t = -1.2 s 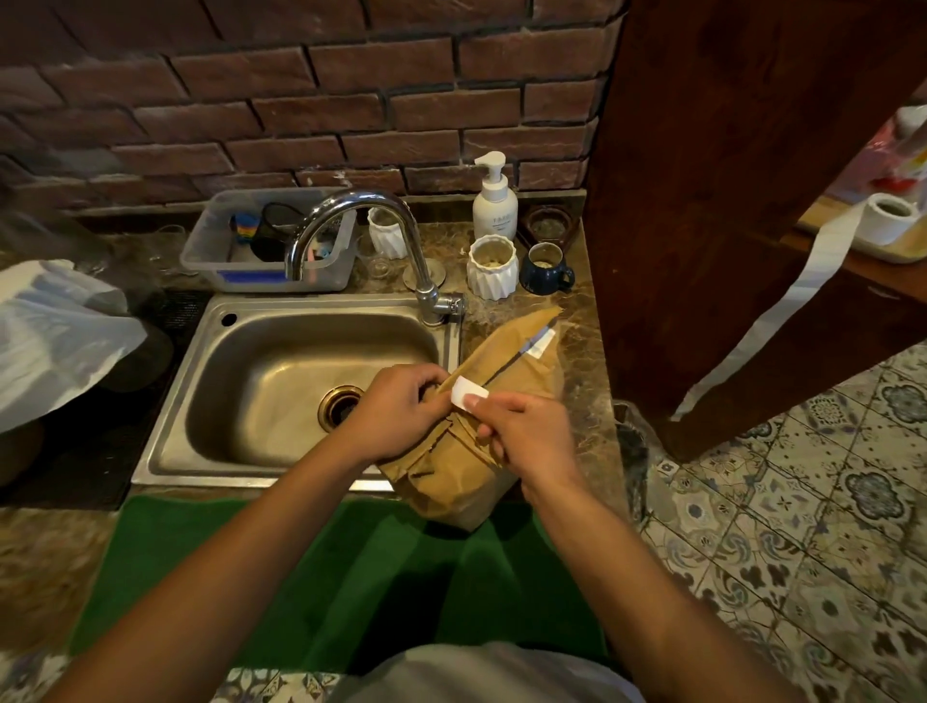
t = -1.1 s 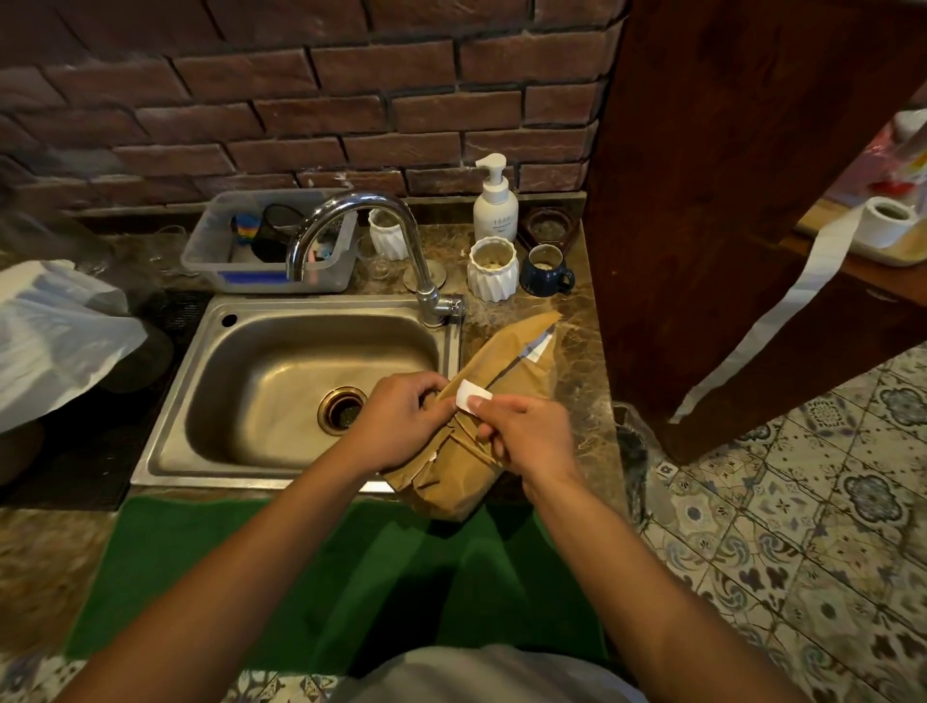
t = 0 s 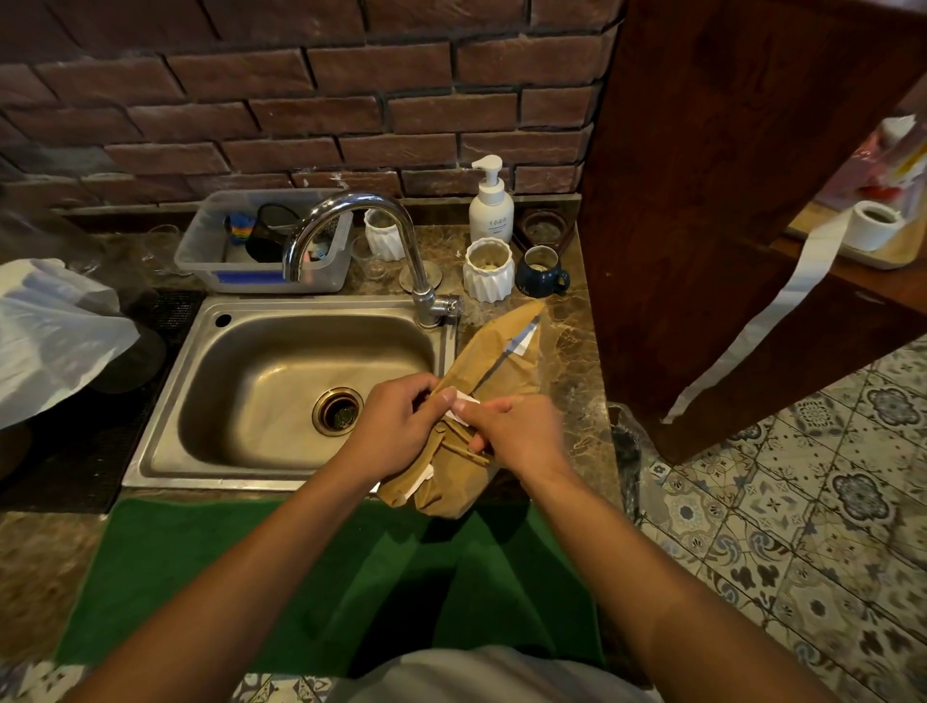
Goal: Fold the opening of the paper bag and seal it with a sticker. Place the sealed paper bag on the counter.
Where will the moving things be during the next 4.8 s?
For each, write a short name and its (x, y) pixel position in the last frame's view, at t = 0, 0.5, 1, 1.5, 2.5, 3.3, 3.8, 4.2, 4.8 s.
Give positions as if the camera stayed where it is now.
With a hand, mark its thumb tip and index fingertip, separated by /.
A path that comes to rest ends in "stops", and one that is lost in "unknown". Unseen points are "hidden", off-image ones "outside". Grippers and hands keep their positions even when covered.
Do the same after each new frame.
brown paper bag: (465, 422) (463, 423) (465, 443) (467, 447) (469, 446) (473, 452) (498, 436) (661, 479) outside
small white sticker: (463, 407) (455, 408) (468, 428) (471, 420) (465, 411) (471, 402) (503, 374) (691, 418) hidden
left hand: (450, 388)/(452, 404) (449, 388)/(444, 404) (480, 414)/(464, 420) (473, 427)/(449, 426) (422, 420)/(399, 407) (394, 409)/(392, 418) (406, 361)/(412, 362) (568, 360)/(576, 358) outside
right hand: (454, 396)/(464, 428) (471, 414)/(527, 421) (463, 415)/(478, 412) (471, 430)/(478, 415) (511, 429)/(556, 408) (559, 388)/(559, 387) (628, 366)/(620, 358) (893, 469)/(885, 459) unknown

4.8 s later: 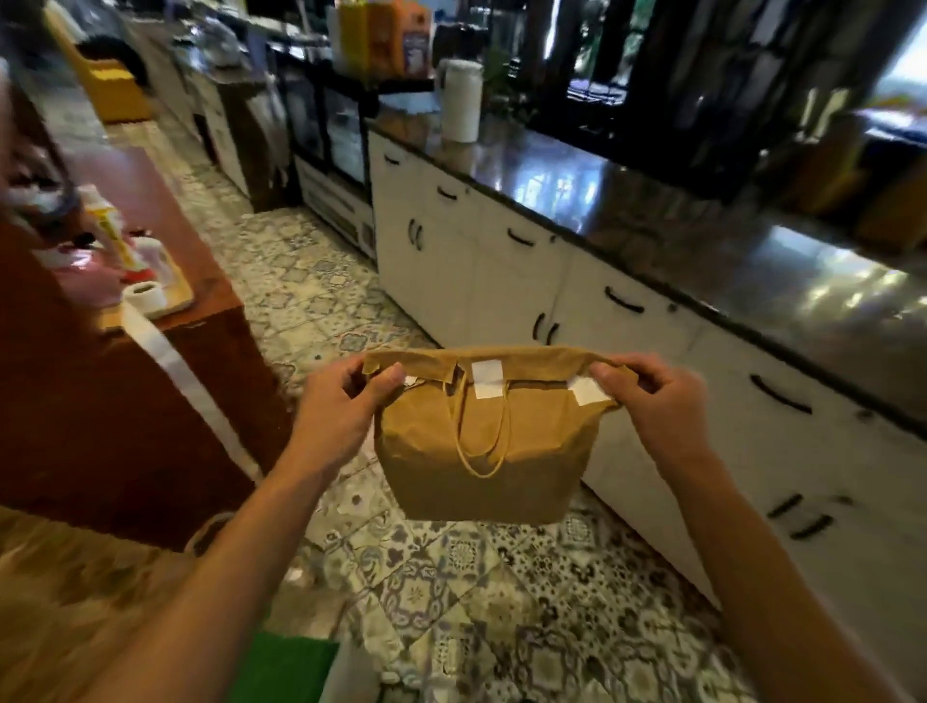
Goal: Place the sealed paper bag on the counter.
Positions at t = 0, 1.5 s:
brown paper bag: (485, 433) outside
small white sticker: (488, 380) outside
left hand: (399, 368)/(403, 377) outside
right hand: (594, 369)/(596, 364) outside

